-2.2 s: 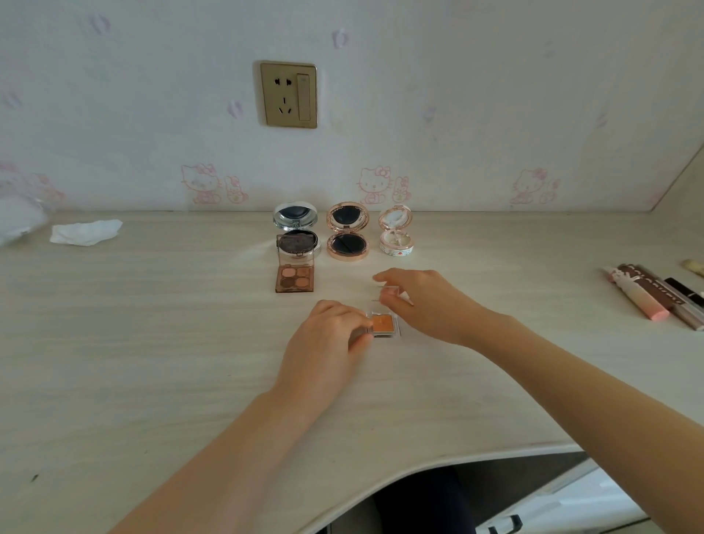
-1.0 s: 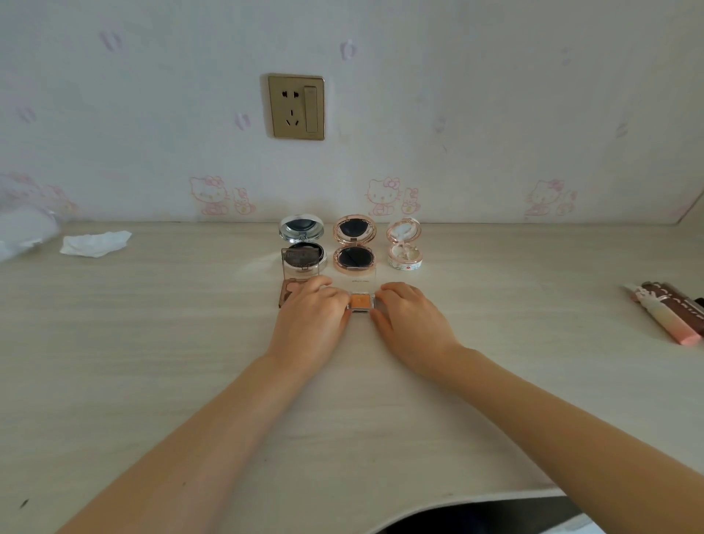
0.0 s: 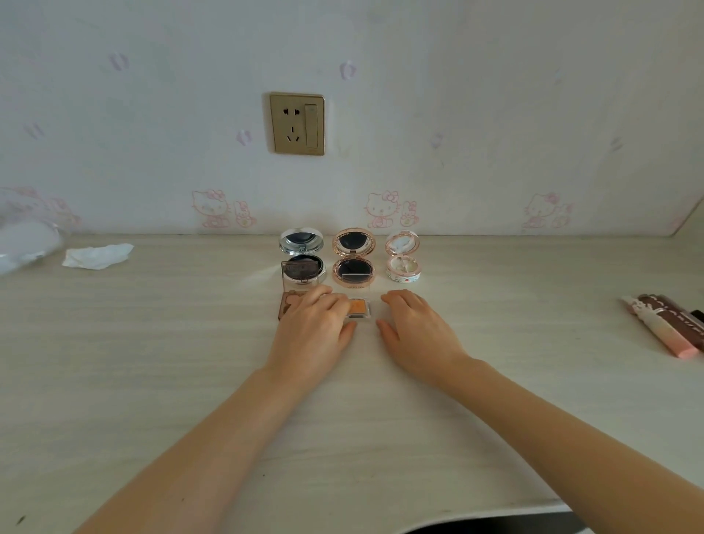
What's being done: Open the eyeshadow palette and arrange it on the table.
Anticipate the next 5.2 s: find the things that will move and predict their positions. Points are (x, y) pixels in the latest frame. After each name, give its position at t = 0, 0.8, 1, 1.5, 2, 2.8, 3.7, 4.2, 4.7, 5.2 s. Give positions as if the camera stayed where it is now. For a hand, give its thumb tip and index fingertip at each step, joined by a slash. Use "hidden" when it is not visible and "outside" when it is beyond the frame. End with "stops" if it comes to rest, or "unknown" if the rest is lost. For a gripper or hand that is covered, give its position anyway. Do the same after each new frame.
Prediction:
mauve eyeshadow in clear square case: hidden outside outside outside outside outside (533, 339) (396, 356) (375, 358) (383, 352)
left hand: (351, 323)/(348, 306) (613, 354)/(612, 319) (684, 349)/(682, 331) outside outside outside (504, 331)/(507, 316) (381, 349)/(385, 338) (364, 345)/(368, 342) (365, 333)/(389, 332)
right hand: (380, 317)/(384, 296) (665, 378)/(667, 340) outside outside outside outside (546, 334)/(546, 322) (415, 346)/(404, 331) (372, 375)/(384, 328) (370, 370)/(381, 317)

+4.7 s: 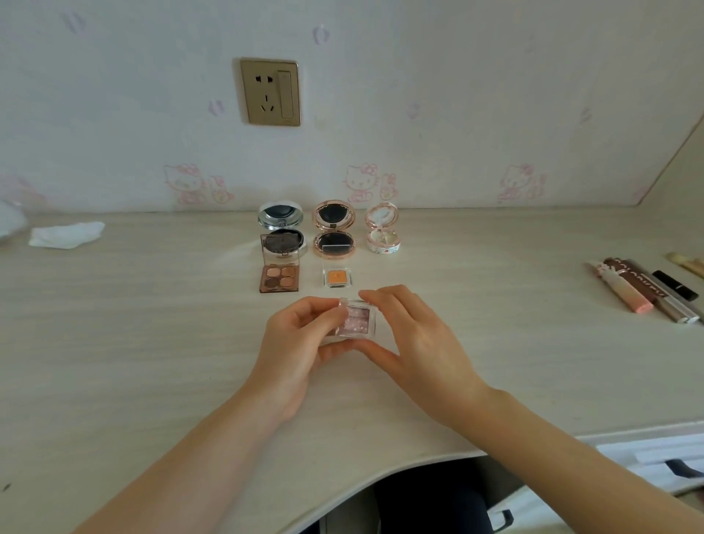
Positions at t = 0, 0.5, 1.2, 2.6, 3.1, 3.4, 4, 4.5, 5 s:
mauve eyeshadow in clear square case: (354, 320) (362, 312) (358, 314) (390, 342) (391, 342) (395, 340) (397, 285) (392, 277) (390, 278)
left hand: (344, 310)/(349, 308) (344, 297)/(368, 296) (344, 298)/(364, 303) (374, 354)/(377, 346) (379, 358)/(377, 341) (381, 350)/(388, 335) (386, 289)/(381, 287) (379, 289)/(374, 286) (381, 289)/(376, 279)
right hand: (352, 337)/(363, 292) (350, 331)/(359, 281) (374, 303)/(364, 284) (386, 304)/(383, 312) (402, 357)/(412, 330) (408, 352)/(407, 327) (410, 290)/(407, 281) (409, 282)/(406, 275) (420, 286)/(418, 262)

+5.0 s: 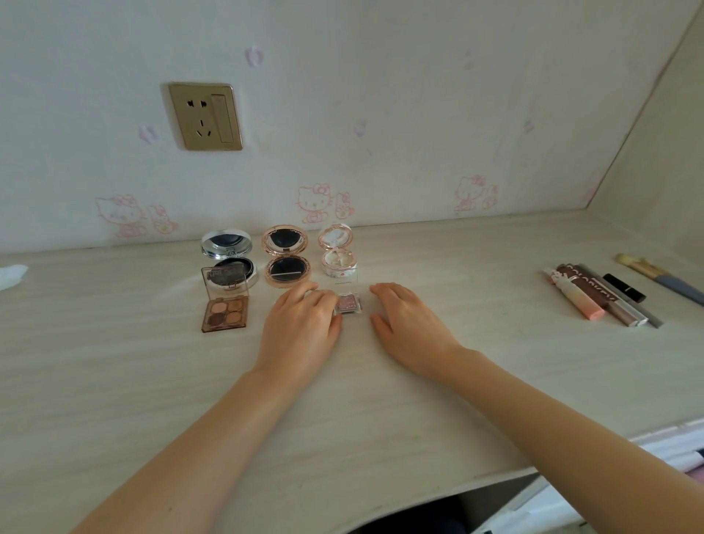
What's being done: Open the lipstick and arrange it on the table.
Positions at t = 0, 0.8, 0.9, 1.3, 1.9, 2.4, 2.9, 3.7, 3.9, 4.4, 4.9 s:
brown and rose-gold lipstick: hidden hidden hidden (575, 282) (579, 274) (588, 245) (497, 258) (320, 335) (308, 350) (300, 355) (291, 360)
brown lipstick cap: hidden hidden hidden (594, 299) (598, 295) (613, 274) (526, 289) (352, 327) (332, 333) (319, 332) (314, 338)
left hand: (334, 318)/(330, 307) (525, 301)/(523, 289) (544, 292)/(540, 283) (575, 268)/(547, 258) (587, 266)/(565, 258) (607, 250)/(590, 235) (508, 256)/(496, 250) (339, 344)/(322, 327) (329, 355)/(324, 336) (321, 344)/(311, 350) (330, 354)/(312, 348)
right hand: (376, 310)/(373, 284) (586, 319)/(579, 296) (608, 317)/(598, 300) (616, 313)/(607, 291) (608, 299)/(602, 285) (618, 290)/(609, 272) (528, 309)/(528, 288) (372, 318)/(369, 308) (346, 316)/(344, 312) (331, 324)/(331, 313) (329, 326)/(327, 317)

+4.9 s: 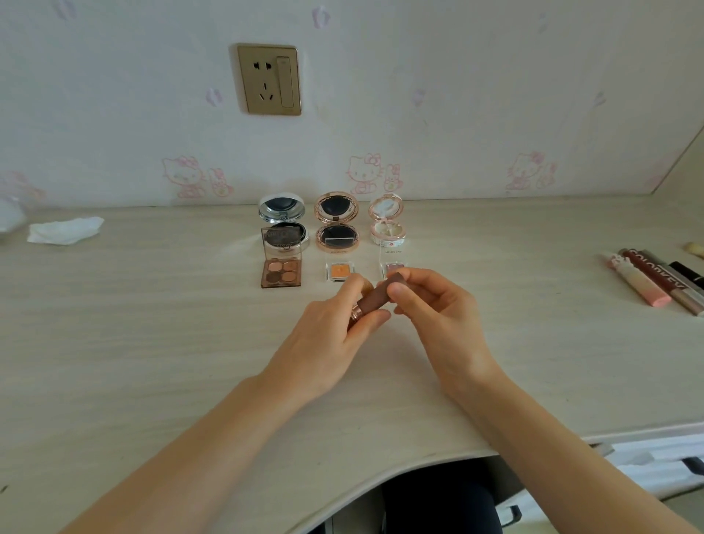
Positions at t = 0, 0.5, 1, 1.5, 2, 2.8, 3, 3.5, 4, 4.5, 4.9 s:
brown and rose-gold lipstick: (354, 314) (360, 298) (349, 277) (428, 245) (449, 207) (427, 217) stops
brown lipstick cap: (378, 295) (418, 275) (416, 290) (481, 258) (478, 221) (441, 222) stops
left hand: (391, 312)/(373, 305) (371, 304)/(357, 297) (348, 281)/(364, 277) (436, 237)/(432, 236) (451, 207)/(449, 206) (426, 212)/(423, 211) (426, 213)/(423, 210) (419, 205)/(415, 195) (520, 241)/(518, 224) (673, 259)/(668, 249) (679, 263)/(650, 257)
right hand: (391, 286)/(389, 278) (431, 270)/(424, 259) (411, 291)/(413, 261) (475, 260)/(475, 236) (474, 222)/(475, 210) (439, 233)/(437, 215) (437, 232)/(436, 216) (467, 235)/(468, 218) (578, 274)/(569, 258) outside outside

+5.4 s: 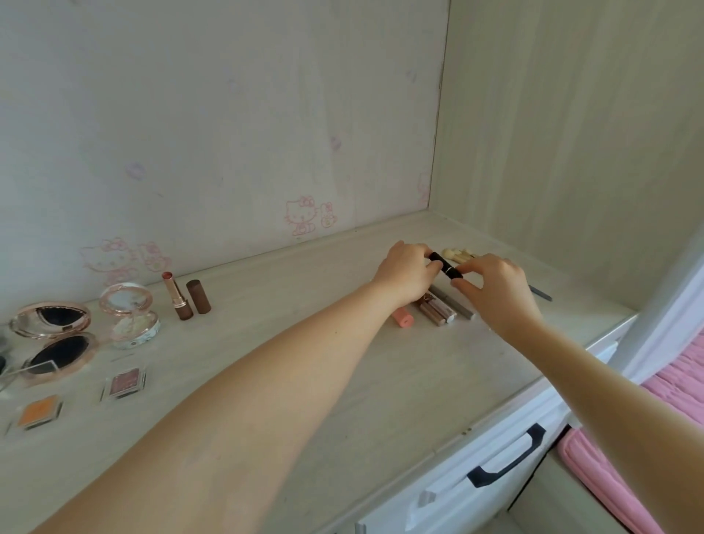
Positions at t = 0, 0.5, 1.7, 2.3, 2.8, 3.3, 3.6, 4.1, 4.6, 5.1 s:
black and rose-gold lipstick: (438, 260) (387, 249) (33, 456) hidden hidden outside outside (12, 430) (140, 330) (183, 317)
black lipstick cap: (453, 273) (403, 271) (50, 433) (40, 472) (29, 481) (42, 450) (64, 445) (61, 425) (189, 325) (204, 316)
left hand: (437, 258)/(434, 257) (394, 265)/(385, 245) (55, 449)/(60, 435) (31, 490)/(41, 470) (20, 507)/(48, 471) outside/(13, 465) outside (8, 444)/(12, 437) (147, 327)/(141, 330) (186, 309)/(181, 313)
right hand: (454, 279)/(457, 270) (401, 283)/(410, 274) (72, 433)/(70, 388) (51, 477)/(47, 460) (38, 486)/(32, 461) (58, 454)/(53, 441) (83, 454)/(74, 443) (70, 431)/(71, 417) (193, 328)/(194, 321) (207, 318)/(208, 310)

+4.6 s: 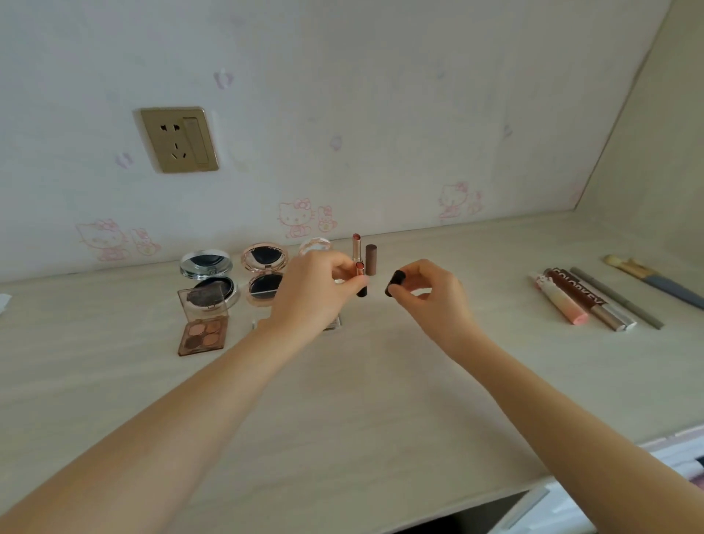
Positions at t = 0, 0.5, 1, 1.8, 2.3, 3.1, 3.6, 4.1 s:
black lipstick cap: (395, 283) (382, 278) (376, 275) stops
pink lip gloss tube with white decorative cap: (560, 299) (560, 299) (560, 299) (560, 299) (560, 299) (560, 299) (548, 293) (491, 290)
left hand: (367, 277)/(364, 280) (369, 269)/(363, 272) (362, 273)/(359, 275) (357, 268)/(355, 271) (409, 263)/(408, 259) (553, 281)/(532, 263) (529, 267)/(512, 251) (471, 275)/(467, 275)
right hand: (391, 286)/(395, 281) (381, 280)/(383, 273) (376, 279)/(379, 261) (393, 282)/(398, 266) (477, 308)/(472, 287) (577, 300)/(572, 291) (567, 309)/(557, 290) (511, 294)/(502, 299)

